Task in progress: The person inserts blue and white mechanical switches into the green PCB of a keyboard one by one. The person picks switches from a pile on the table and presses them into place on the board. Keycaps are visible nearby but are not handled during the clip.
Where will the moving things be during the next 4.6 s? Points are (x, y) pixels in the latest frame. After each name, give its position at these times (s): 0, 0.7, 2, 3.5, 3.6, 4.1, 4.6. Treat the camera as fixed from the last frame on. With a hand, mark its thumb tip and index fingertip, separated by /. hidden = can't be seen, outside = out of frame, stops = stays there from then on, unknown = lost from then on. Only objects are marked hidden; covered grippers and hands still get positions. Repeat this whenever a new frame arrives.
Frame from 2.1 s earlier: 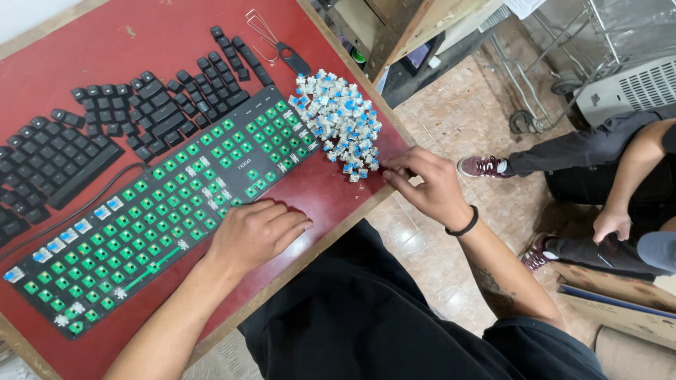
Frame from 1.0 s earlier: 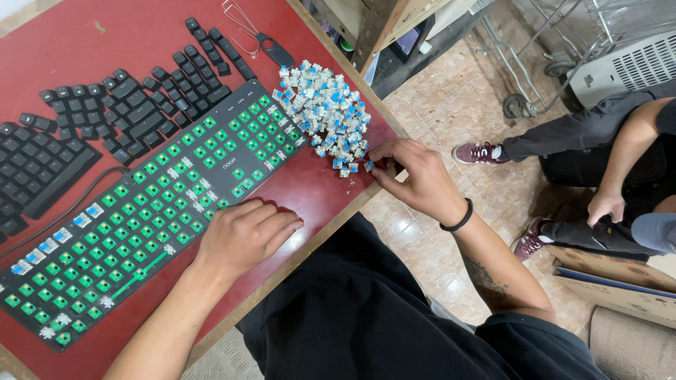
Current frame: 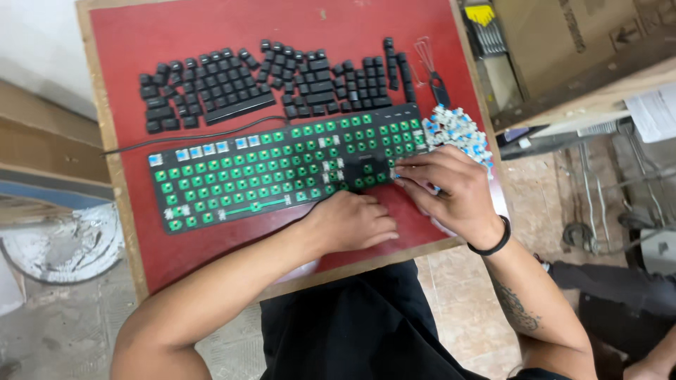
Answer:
blue and white switch: (395, 173) (265, 139) (264, 138) (261, 138) (262, 138) (264, 139) (267, 140)
right hand: (394, 180)/(395, 174) (269, 142)/(264, 138) (267, 141)/(263, 137) (263, 139)/(259, 134) (263, 139)/(259, 135) (266, 140)/(268, 136) (411, 125)/(412, 108)

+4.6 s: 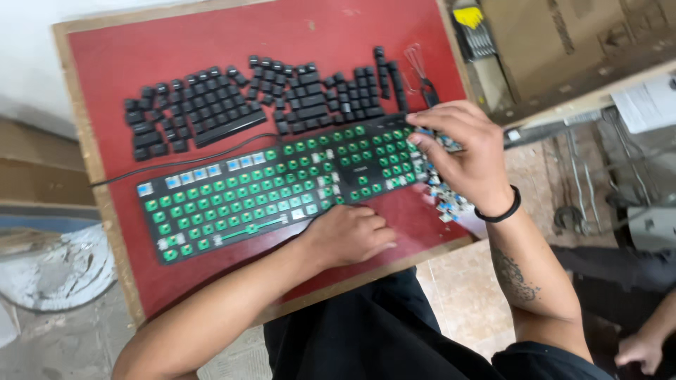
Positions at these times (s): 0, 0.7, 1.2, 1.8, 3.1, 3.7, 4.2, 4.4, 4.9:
blue and white switch: hidden (467, 224) (466, 230) (394, 190) (273, 157) stops
right hand: (405, 138)/(406, 122) (471, 231)/(477, 223) (462, 232)/(470, 224) (392, 199)/(393, 193) (275, 157)/(270, 151) (305, 155)/(294, 137) (524, 137)/(520, 125) (510, 190)/(511, 183) (470, 237)/(476, 232)

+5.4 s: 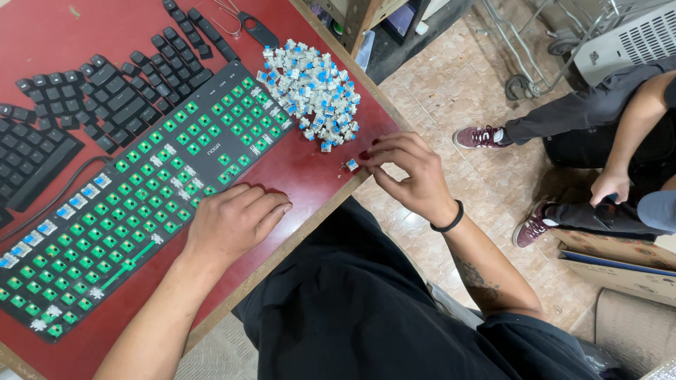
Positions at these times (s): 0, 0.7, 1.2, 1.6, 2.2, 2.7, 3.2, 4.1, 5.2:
blue and white switch: (352, 165) (349, 163) (338, 160) (339, 163) (332, 172) (210, 159) (111, 166) (120, 164) (120, 164)
right hand: (366, 165)/(364, 163) (347, 171)/(347, 151) (339, 170)/(334, 154) (338, 167)/(337, 156) (330, 176)/(334, 168) (213, 164)/(210, 159) (114, 162)/(107, 163) (129, 163)/(102, 147) (339, 147)/(337, 136)

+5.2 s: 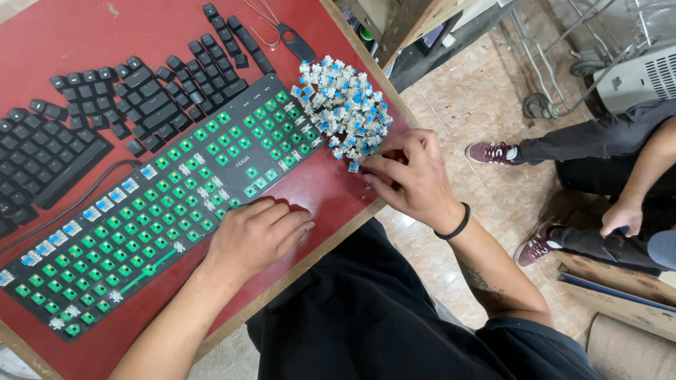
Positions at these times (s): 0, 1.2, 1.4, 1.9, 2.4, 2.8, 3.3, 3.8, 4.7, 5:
blue and white switch: (354, 167) (337, 178) (338, 180) (311, 176) (164, 157) stops
right hand: (367, 169)/(367, 159) (337, 183)/(336, 174) (343, 185)/(344, 166) (313, 184)/(310, 175) (172, 161)/(164, 160) (154, 161)/(150, 161) (154, 160)/(152, 158) (222, 177)/(206, 161) (379, 171)/(381, 164) (358, 170)/(364, 160)

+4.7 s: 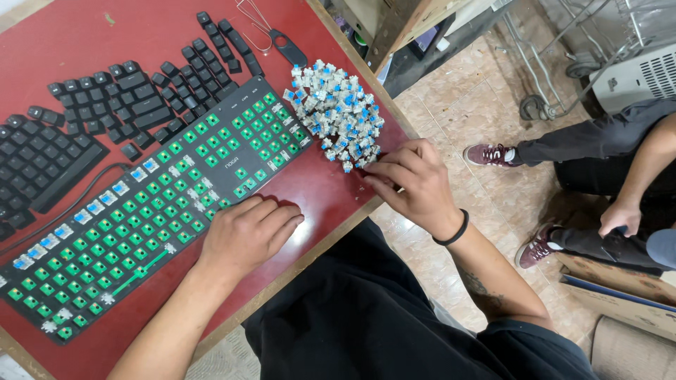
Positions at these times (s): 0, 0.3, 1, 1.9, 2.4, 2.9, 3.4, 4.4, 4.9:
blue and white switch: (348, 166) (345, 168) (330, 188) (338, 183) (329, 185) (329, 185) (305, 184) (252, 162) (154, 153)
right hand: (366, 173)/(368, 166) (345, 173)/(351, 163) (337, 187)/(330, 179) (341, 187)/(341, 184) (338, 191)/(340, 174) (329, 188)/(329, 173) (310, 186)/(303, 184) (249, 166)/(241, 158) (156, 153)/(146, 150)

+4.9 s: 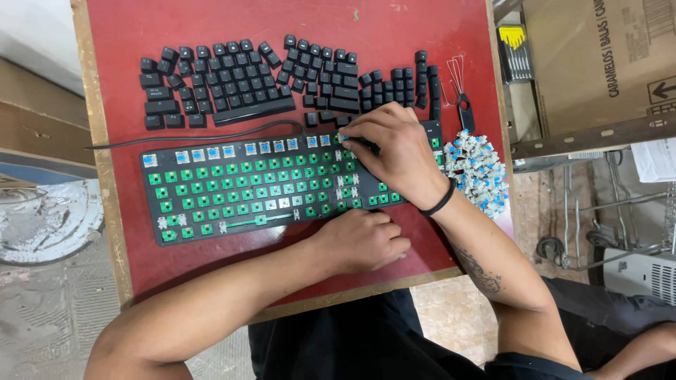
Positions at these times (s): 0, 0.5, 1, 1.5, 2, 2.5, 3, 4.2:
blue and white switch: hidden hidden hidden hidden (465, 216) (444, 223) (446, 225) (353, 136)
right hand: (348, 140)/(345, 134) (346, 140)/(343, 137) (368, 145)/(365, 119) (510, 198)/(512, 187) (470, 227)/(473, 217) (451, 225)/(451, 216) (445, 232)/(447, 221) (361, 141)/(355, 136)

